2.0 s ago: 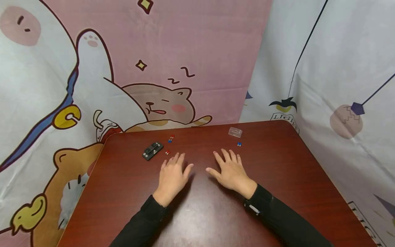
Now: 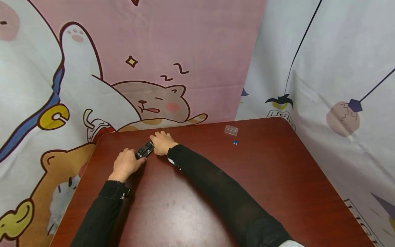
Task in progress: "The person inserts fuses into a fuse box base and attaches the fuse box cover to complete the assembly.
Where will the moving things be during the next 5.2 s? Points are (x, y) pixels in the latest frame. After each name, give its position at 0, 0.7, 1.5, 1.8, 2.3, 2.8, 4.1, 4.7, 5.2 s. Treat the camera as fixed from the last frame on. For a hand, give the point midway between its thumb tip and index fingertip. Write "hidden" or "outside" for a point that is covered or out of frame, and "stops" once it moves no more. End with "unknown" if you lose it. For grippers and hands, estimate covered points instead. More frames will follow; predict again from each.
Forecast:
black fuse box base: (145, 151) (145, 151) (172, 149) (186, 152) (199, 159) stops
left hand: (138, 160) (138, 158) (163, 155) (178, 158) (191, 162) stops
right hand: (150, 144) (150, 147) (179, 149) (194, 153) (206, 159) (207, 161) (235, 137) (235, 141) (236, 142)

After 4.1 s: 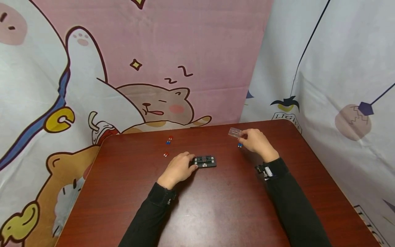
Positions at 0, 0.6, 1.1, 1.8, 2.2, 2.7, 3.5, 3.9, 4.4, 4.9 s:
small blue blade fuse: (239, 145) (239, 145) (240, 145) (229, 144) (214, 147) (207, 154) stops
right hand: (239, 139) (240, 144) (240, 145) (230, 145) (213, 150) (206, 155) stops

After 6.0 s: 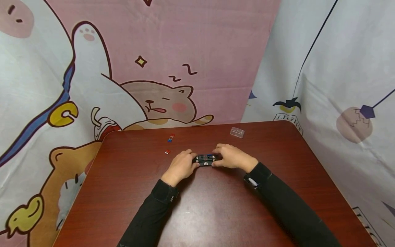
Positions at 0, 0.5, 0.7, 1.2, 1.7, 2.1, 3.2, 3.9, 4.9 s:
small red blade fuse: (167, 152) (167, 152) (167, 152) (167, 152) (167, 152) (167, 152) (168, 152) (169, 151) (195, 152)
left hand: (197, 161) (198, 161) (198, 162) (191, 158) (167, 146) (167, 151) (167, 152) (166, 152) (193, 154)

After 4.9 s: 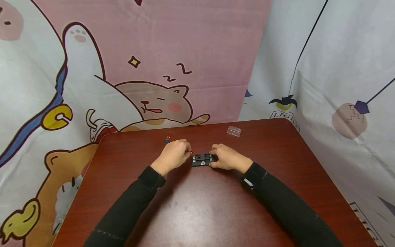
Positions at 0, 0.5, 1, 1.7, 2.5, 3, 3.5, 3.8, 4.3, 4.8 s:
small red blade fuse: (191, 152) (199, 154) stops
left hand: (189, 154) (197, 155) (197, 155) (198, 155) (198, 157) (198, 157) (196, 157) (189, 153) (172, 147) (163, 145)

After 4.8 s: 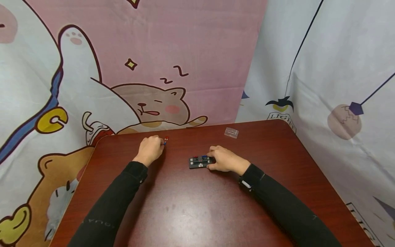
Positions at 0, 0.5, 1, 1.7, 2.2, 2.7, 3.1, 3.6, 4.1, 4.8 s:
small blue blade fuse: (164, 143) (164, 143) (165, 143) hidden hidden (173, 150) (180, 151) (189, 153) (194, 157) (196, 159)
left hand: (161, 147) (161, 145) (161, 145) (162, 150) (165, 150) (169, 151) (177, 152) (186, 155) (191, 157) (194, 160)

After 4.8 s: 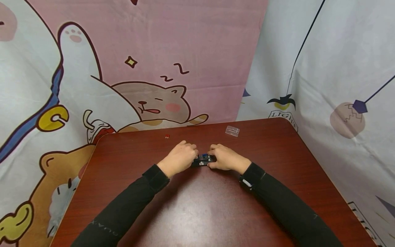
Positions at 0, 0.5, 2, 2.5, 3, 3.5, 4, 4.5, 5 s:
left hand: (194, 158) (195, 159) (195, 159) (190, 157) (186, 157) (177, 149) (163, 137) stops

